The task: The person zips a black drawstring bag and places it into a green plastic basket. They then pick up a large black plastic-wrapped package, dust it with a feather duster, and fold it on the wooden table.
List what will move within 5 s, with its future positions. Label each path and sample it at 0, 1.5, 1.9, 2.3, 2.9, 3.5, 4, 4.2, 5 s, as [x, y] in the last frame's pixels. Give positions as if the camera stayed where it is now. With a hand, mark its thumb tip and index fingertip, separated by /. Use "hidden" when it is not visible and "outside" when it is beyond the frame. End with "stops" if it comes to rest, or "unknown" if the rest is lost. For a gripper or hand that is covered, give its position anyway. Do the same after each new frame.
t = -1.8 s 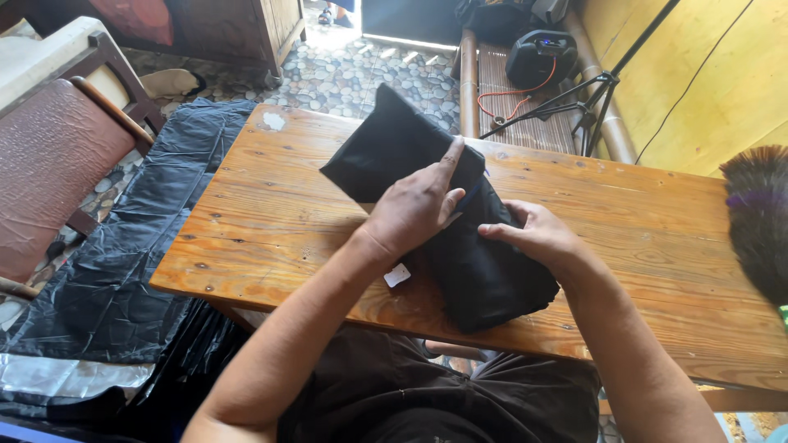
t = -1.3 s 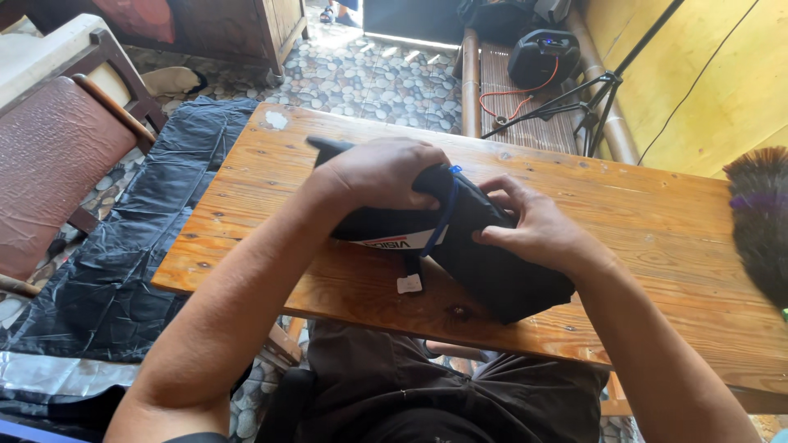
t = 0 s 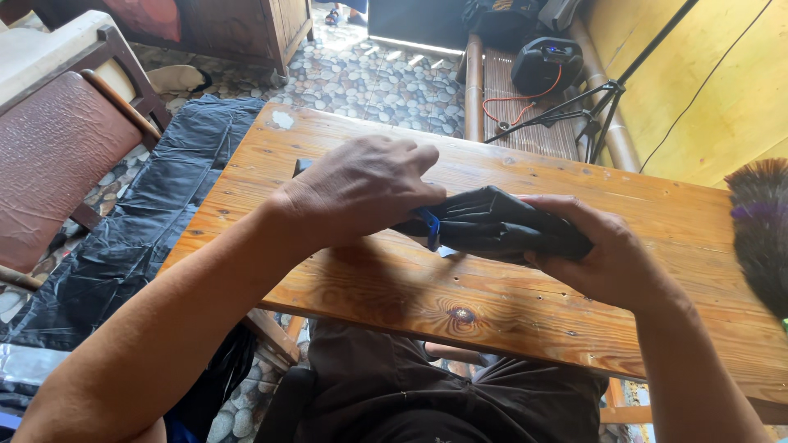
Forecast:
black pouch with blue zipper: [363, 203] [362, 235] [383, 226] [416, 186] [517, 144] [532, 168] [517, 199] [524, 204] [524, 207]
folded black waterproof fabric: [502, 226] [486, 246] [492, 246] [510, 259] [493, 252] [494, 252] hidden hidden hidden
left hand: [417, 198]/[424, 197] [442, 241]/[463, 203] [459, 237]/[482, 207] [490, 225]/[519, 155] [496, 213]/[482, 177] [500, 222]/[476, 190] [489, 246]/[471, 219] [498, 246]/[480, 202] [504, 231]/[484, 205]
right hand: [530, 261]/[525, 206] [484, 273]/[478, 183] [476, 267]/[478, 174] [482, 234]/[488, 196] [523, 233]/[548, 195] [519, 241]/[535, 200] [518, 253]/[528, 220] [520, 253]/[532, 227] [537, 238]/[544, 211]

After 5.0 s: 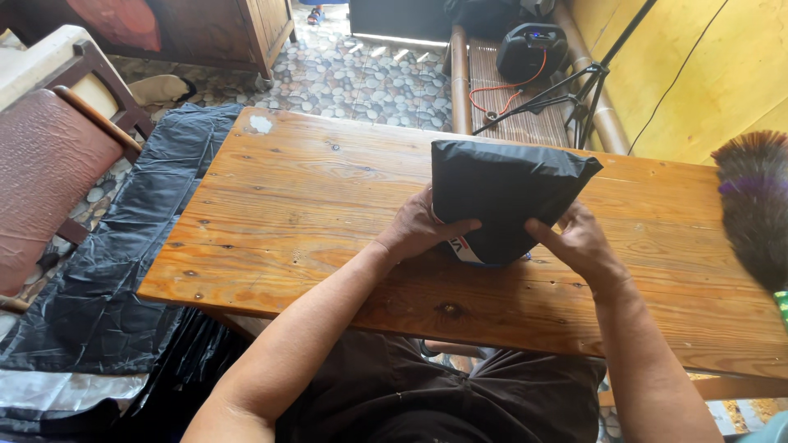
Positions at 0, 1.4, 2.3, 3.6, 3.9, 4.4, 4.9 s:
black pouch with blue zipper: [502, 199] [457, 151] [520, 236] [473, 251] [475, 255] stops
left hand: [482, 225]/[462, 200] [456, 166]/[446, 171] [531, 198]/[525, 166] [475, 191]/[468, 206] [475, 192]/[460, 208] [472, 199]/[476, 195] [483, 184]/[474, 201]
right hand: [518, 230]/[524, 202] [488, 202]/[511, 176] [548, 211]/[521, 171] [521, 208]/[500, 195] [513, 207]/[500, 191] [506, 215]/[498, 213] [514, 208]/[494, 217]

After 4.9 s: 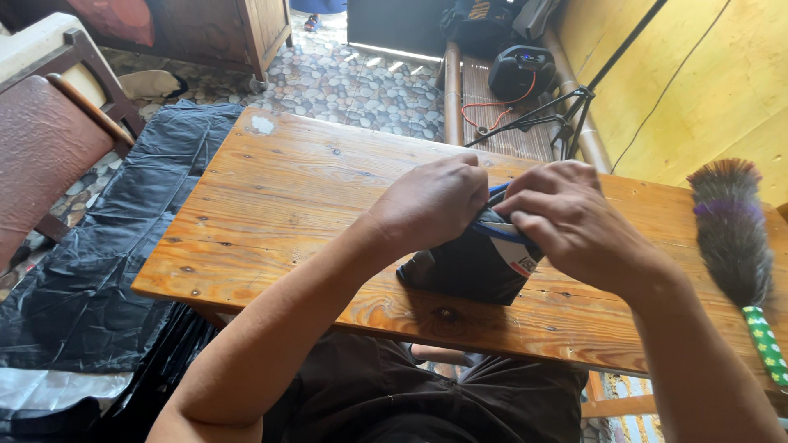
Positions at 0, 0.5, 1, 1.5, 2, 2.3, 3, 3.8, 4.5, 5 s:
black pouch with blue zipper: [474, 261] [474, 259] [477, 259] [473, 257] [472, 258] [474, 257] [472, 255] [491, 259] [486, 256] [481, 256]
left hand: [485, 191]/[476, 207] [499, 226]/[484, 217] [478, 229]/[472, 199] [476, 214]/[456, 206] [476, 213]/[458, 214] [475, 214]/[454, 213] [471, 225]/[468, 146] [490, 249]/[486, 227] [487, 231]/[475, 168] [485, 215]/[486, 187]
right hand: [516, 214]/[496, 223] [498, 223]/[504, 228] [502, 217]/[508, 220] [501, 215]/[505, 208] [490, 233]/[499, 217] [492, 224]/[500, 221] [496, 217]/[493, 200] [514, 219]/[513, 208] [509, 222]/[511, 209] [511, 231]/[507, 211]

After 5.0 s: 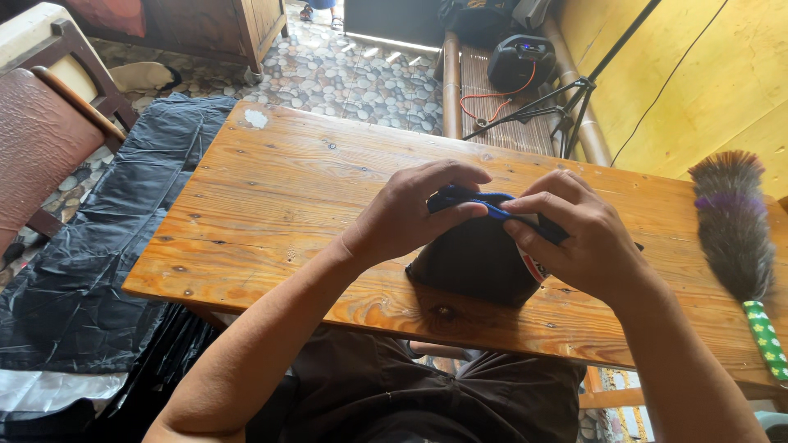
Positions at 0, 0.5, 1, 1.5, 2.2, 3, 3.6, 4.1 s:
left hand: [482, 212]/[484, 183] [476, 220]/[476, 172] [456, 217]/[454, 204] [465, 217]/[460, 201] [465, 210]/[465, 199] [461, 216]/[459, 210] [457, 212]/[464, 211] [451, 218]/[456, 205]
right hand: [509, 228]/[505, 208] [501, 222]/[506, 218] [499, 220]/[484, 200] [488, 217]/[477, 208] [466, 210]/[478, 188] [430, 203]/[444, 196] [443, 192]/[460, 196] [454, 195]/[467, 198]

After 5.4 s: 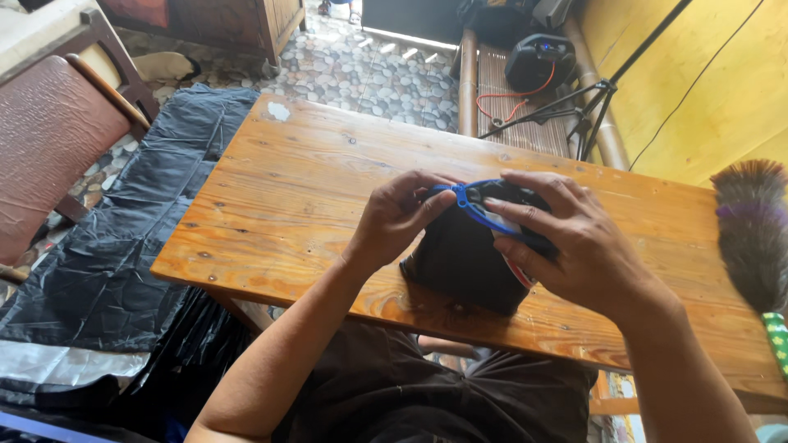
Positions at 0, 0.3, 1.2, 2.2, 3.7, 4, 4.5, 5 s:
black pouch with blue zipper: [470, 258] [466, 258] [476, 268] stops
left hand: [450, 197]/[455, 191] [445, 199]/[447, 200] [491, 250]/[482, 216] [490, 247]/[468, 239] [500, 240]/[480, 236] [495, 237]/[477, 234] [488, 244]/[487, 232] [484, 244]/[472, 219]
right hand: [501, 247]/[488, 206] [494, 245]/[484, 209] [502, 242]/[480, 212] [509, 246]/[517, 224] [520, 246]/[525, 237] [521, 238]/[525, 197] [517, 234]/[516, 226] [517, 234]/[518, 229]

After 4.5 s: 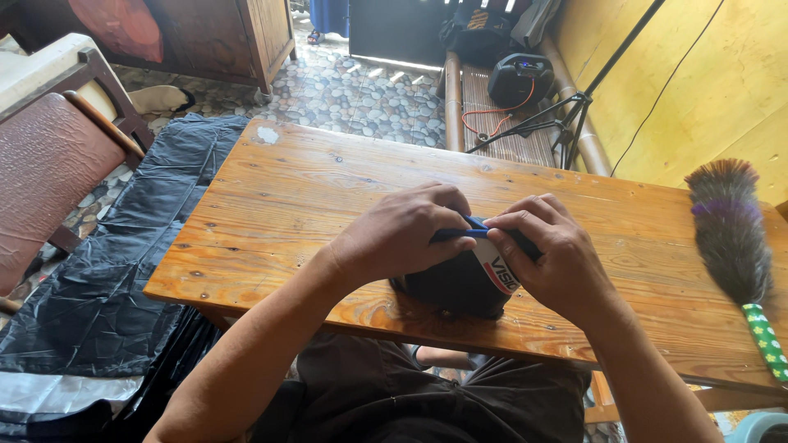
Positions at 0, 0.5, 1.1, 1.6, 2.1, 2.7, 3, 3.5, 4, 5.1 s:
left hand: [465, 246]/[464, 236] [461, 247]/[448, 224] [459, 239]/[444, 236] [456, 240]/[454, 220] [457, 232]/[455, 221] [447, 252]/[441, 235] [445, 259]/[444, 226] [453, 242]/[452, 225] [443, 236]/[441, 225] [432, 235]/[435, 227]
right hand: [492, 236]/[491, 228] [493, 236]/[493, 231] [474, 240]/[476, 217] [474, 240]/[474, 230] [467, 235]/[467, 224] [465, 240]/[469, 234] [465, 238]/[470, 233] [466, 240]/[471, 232] [405, 245]/[434, 206] [446, 219]/[436, 208]

